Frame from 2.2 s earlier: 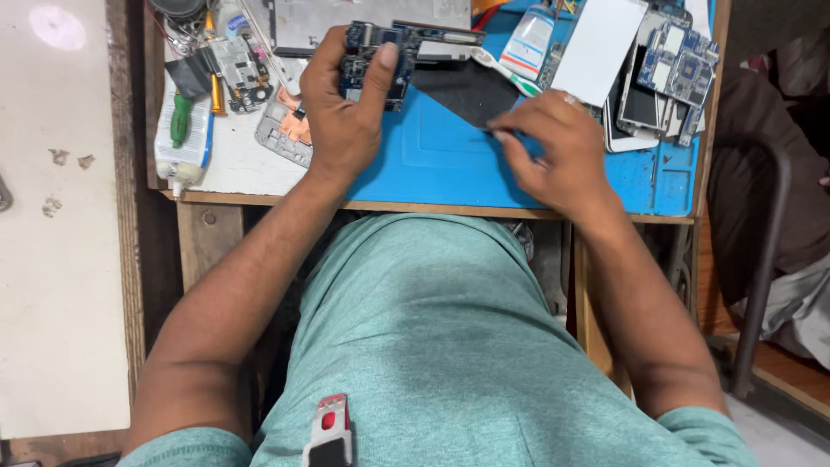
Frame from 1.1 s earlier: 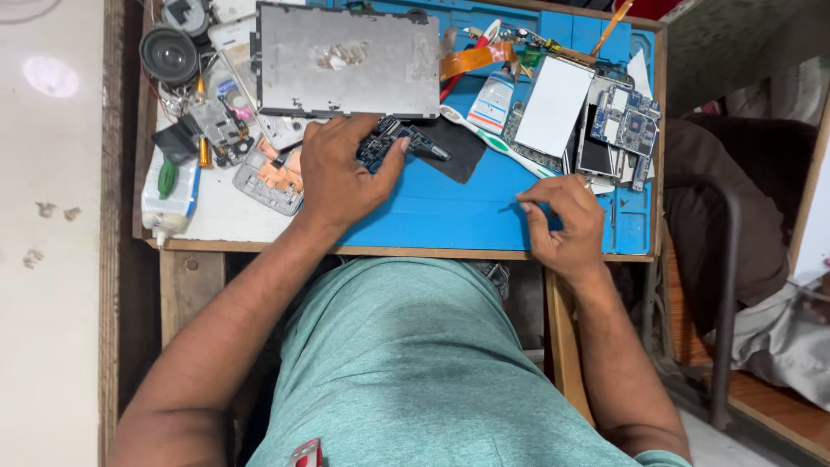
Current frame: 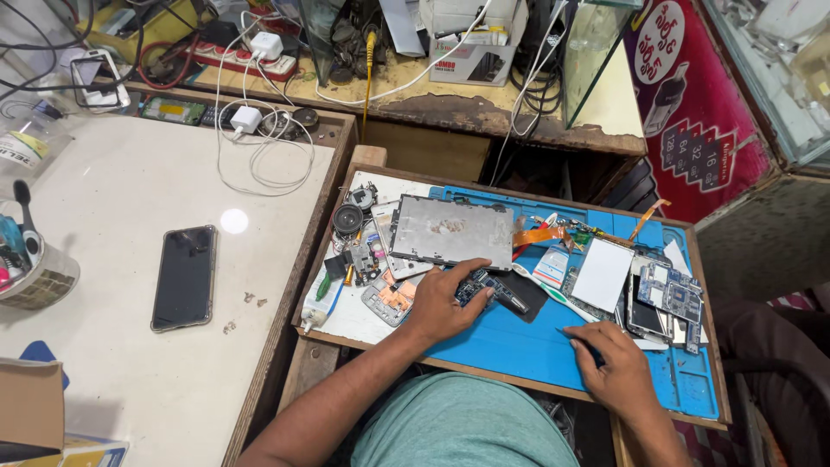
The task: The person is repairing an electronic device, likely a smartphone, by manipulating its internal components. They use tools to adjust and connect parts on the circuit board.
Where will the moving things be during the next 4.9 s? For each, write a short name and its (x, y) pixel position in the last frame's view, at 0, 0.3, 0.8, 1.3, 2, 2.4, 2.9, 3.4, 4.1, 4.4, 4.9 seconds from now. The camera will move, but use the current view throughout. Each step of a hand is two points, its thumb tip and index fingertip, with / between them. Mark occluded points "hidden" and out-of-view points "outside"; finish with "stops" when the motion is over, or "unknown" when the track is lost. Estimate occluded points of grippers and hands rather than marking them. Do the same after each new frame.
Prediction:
blue L-shaped circuit board: (480, 287) (481, 287) (482, 291) (482, 293) (484, 298) (483, 306) (482, 307) (486, 304) (496, 318) (483, 299) (494, 300)
small metal scalpel blade: (562, 331) (562, 336) (560, 334) (560, 332) (561, 330) (561, 332) (558, 330) (563, 330) (546, 324) (538, 320) (522, 318)
left hand: (491, 294)/(490, 261) (489, 294)/(480, 245) (488, 299)/(489, 261) (490, 302)/(492, 270) (492, 309)/(494, 282) (491, 314)/(494, 282) (487, 311)/(495, 284) (494, 319)/(499, 286) (504, 342)/(505, 279) (486, 319)/(486, 266) (492, 321)/(496, 263)
right hand: (574, 345)/(569, 332) (576, 349)/(571, 337) (574, 350)/(567, 335) (574, 349)/(566, 332) (575, 347)/(568, 336) (572, 341)/(563, 329) (576, 344)/(564, 330) (577, 341)/(570, 333) (548, 332)/(551, 323) (544, 336)/(545, 325) (534, 330)/(531, 318)

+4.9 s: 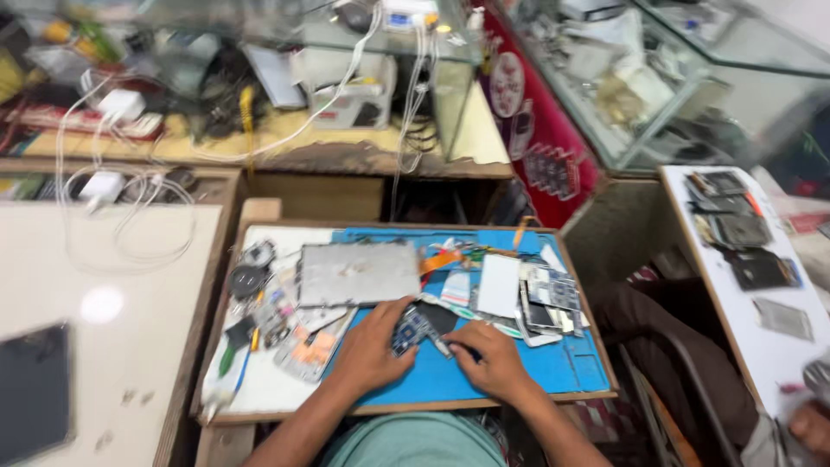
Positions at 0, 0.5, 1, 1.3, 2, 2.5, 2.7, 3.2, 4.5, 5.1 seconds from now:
left hand: (414, 350)/(408, 293) (421, 357)/(409, 296) (418, 363)/(415, 308) (419, 362)/(416, 307) (421, 358)/(417, 299) (420, 343)/(415, 290) (421, 345)/(415, 292) (419, 349)/(411, 295) (422, 341)/(416, 285) (424, 342)/(417, 286)

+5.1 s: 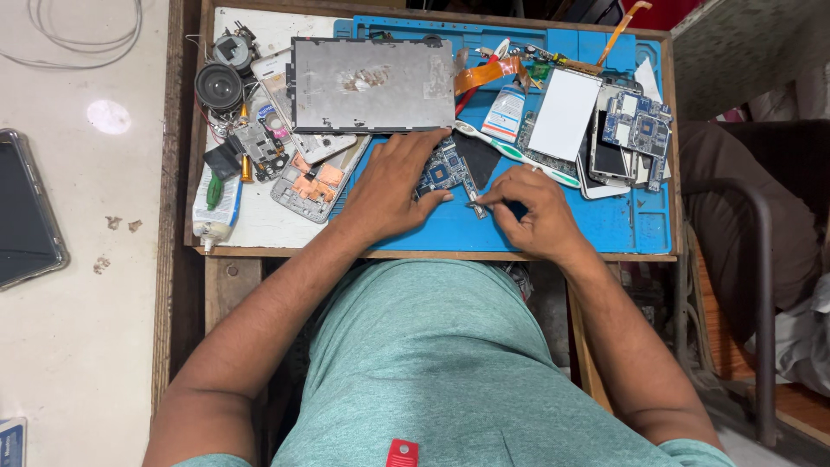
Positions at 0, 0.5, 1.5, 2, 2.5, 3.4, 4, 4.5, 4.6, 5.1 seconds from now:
blue L-shaped circuit board: (444, 167) (443, 169) (444, 170) (443, 167) (449, 176) (443, 174) (446, 176) (442, 184) (440, 183) (424, 167)
small metal scalpel blade: (475, 204) (469, 193) (474, 194) (470, 194) (472, 208) (474, 216) (476, 220) (485, 208) (497, 189) (525, 154)
left hand: (449, 201)/(445, 129) (450, 202)/(446, 129) (450, 201)/(446, 128) (444, 199)/(443, 128) (449, 210)/(447, 140) (448, 209)/(443, 138) (448, 208)/(443, 137) (452, 222)/(440, 147) (451, 221)/(437, 142) (504, 199)/(497, 154)
right hand: (496, 208)/(484, 203) (491, 196)/(481, 188) (493, 195)/(484, 188) (486, 199)/(476, 189) (494, 212)/(482, 206) (496, 217)/(483, 214) (496, 220)/(485, 216) (502, 212)/(496, 205) (501, 198)/(498, 188) (530, 175)/(532, 164)

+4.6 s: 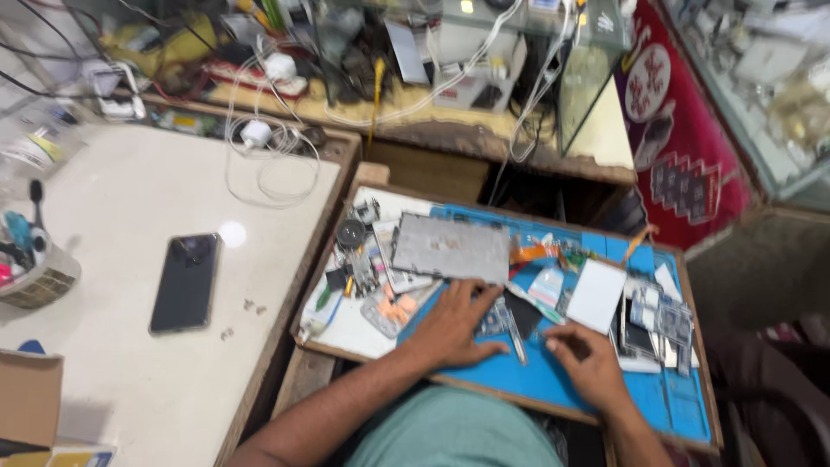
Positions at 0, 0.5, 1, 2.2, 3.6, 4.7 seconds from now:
blue L-shaped circuit board: (494, 318) (482, 303) stops
small metal scalpel blade: (542, 335) (567, 306) (543, 312) (525, 326) stops
left hand: (500, 348)/(496, 283) (546, 338)/(543, 301) (539, 312)/(534, 307) (334, 203)/(311, 180) (494, 335)/(494, 307) (493, 336)/(496, 321)
right hand: (546, 343)/(544, 334) (570, 324)/(573, 316) (550, 321)/(554, 311) (541, 333)/(539, 325) stops

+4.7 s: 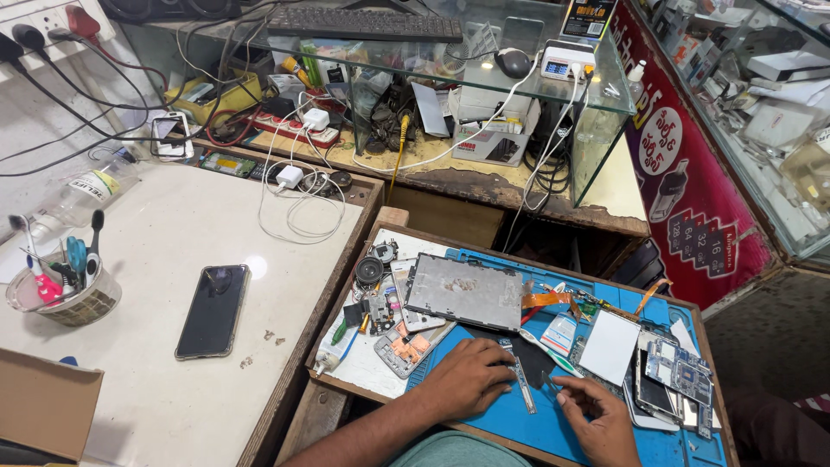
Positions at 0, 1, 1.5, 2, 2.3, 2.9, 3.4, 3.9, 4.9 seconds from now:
blue L-shaped circuit board: (501, 358) (508, 329) (517, 356) (525, 358) (522, 356) (522, 354) stops
small metal scalpel blade: (546, 380) (559, 382) (567, 383) (537, 382) (533, 382) (534, 392) (540, 389) (533, 382) (537, 400)
left hand: (507, 393)/(511, 378) (509, 375)/(513, 333) (511, 373)/(520, 340) (517, 377)/(522, 345) (518, 373)/(525, 341) (521, 368)/(526, 341) (520, 370)/(527, 339) (521, 372)/(530, 340) (523, 372)/(525, 350)
right hand: (561, 399)/(557, 383) (575, 378)/(575, 363) (582, 396)/(578, 388) (554, 384)/(549, 378) (553, 384)/(547, 382) (558, 394)/(546, 389) (559, 392)/(553, 388) (555, 388)/(546, 381) (561, 402)/(550, 397)

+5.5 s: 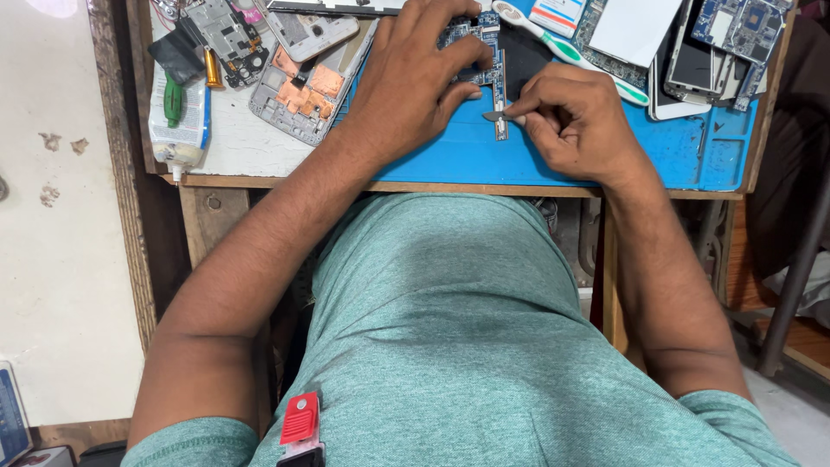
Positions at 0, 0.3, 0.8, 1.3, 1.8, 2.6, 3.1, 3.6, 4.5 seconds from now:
blue L-shaped circuit board: (475, 54) (474, 54) (462, 39) (467, 84) (466, 66) stops
small metal scalpel blade: (495, 117) (497, 123) (506, 112) (514, 102) (547, 65) (502, 100) (502, 95) (503, 108) (524, 90)
left hand: (482, 95)/(482, 66) (479, 95)/(478, 66) (474, 91)/(483, 49) (470, 126)/(476, 47) (503, 109)/(503, 57) (500, 111)/(497, 98) (497, 110)/(492, 98) (503, 125)/(496, 114) outside
right hand: (528, 117)/(514, 114) (529, 121)/(516, 120) (532, 107)/(530, 101) (526, 109)/(519, 94) (545, 84)/(556, 55) (507, 117)/(511, 86) (513, 116)/(511, 92) (520, 120)/(509, 101) (540, 100)/(530, 88)

